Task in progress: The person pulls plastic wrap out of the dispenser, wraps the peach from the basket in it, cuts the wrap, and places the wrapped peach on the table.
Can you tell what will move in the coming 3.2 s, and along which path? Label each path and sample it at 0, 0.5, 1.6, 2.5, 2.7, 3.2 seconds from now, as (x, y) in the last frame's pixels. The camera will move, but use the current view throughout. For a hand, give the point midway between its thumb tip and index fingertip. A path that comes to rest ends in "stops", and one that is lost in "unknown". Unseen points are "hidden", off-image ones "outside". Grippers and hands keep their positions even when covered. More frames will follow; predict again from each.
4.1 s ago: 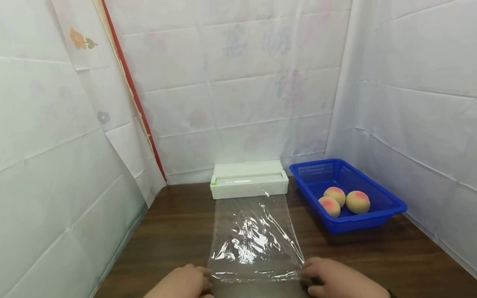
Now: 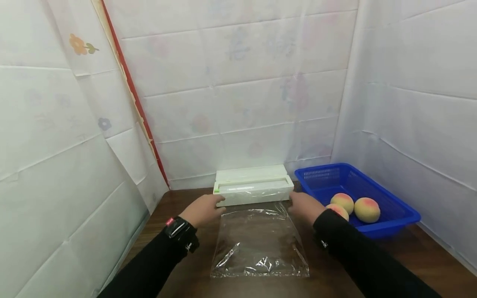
clear plastic wrap sheet: (258, 238) (261, 244) (267, 257) (274, 265) (284, 268) (284, 268)
left hand: (219, 208) (223, 277) unknown
right hand: (285, 210) (293, 276) outside (314, 296) (303, 274) (348, 205)

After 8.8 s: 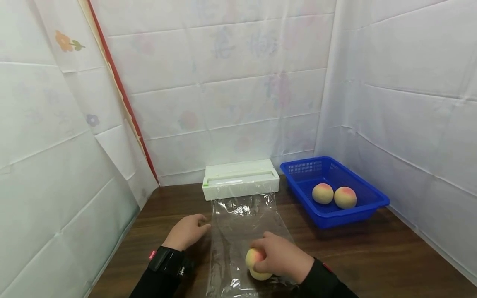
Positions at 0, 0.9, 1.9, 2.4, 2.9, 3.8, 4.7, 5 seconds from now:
clear plastic wrap sheet: (246, 237) (246, 237) (251, 237) (250, 240) (251, 239) (250, 233) (248, 224) (248, 226)
right hand: (247, 261) (241, 257) (289, 291) (295, 293) (301, 288) (292, 262) (253, 266) (252, 264)

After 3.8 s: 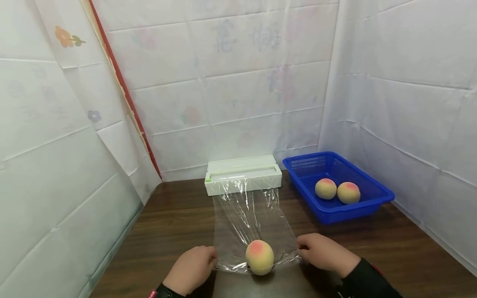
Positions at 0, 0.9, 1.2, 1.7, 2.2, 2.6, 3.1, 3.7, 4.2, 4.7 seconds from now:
clear plastic wrap sheet: (252, 228) (251, 219) (250, 220) (249, 217) (248, 212) (249, 210) (249, 210) (248, 207) (247, 202) (246, 197)
yellow-pink peach: (259, 257) (259, 259) (259, 260) (258, 259) (256, 242) (257, 237) (257, 235) (259, 234) (253, 226) (251, 219)
left hand: (209, 265) (254, 258) (253, 253) (247, 263) (245, 244) (243, 237) (241, 231) (253, 237) (247, 228) (243, 215)
right hand: (294, 257) (255, 261) (254, 259) (255, 261) (256, 240) (263, 234) (255, 226) (259, 219) (251, 227) (248, 220)

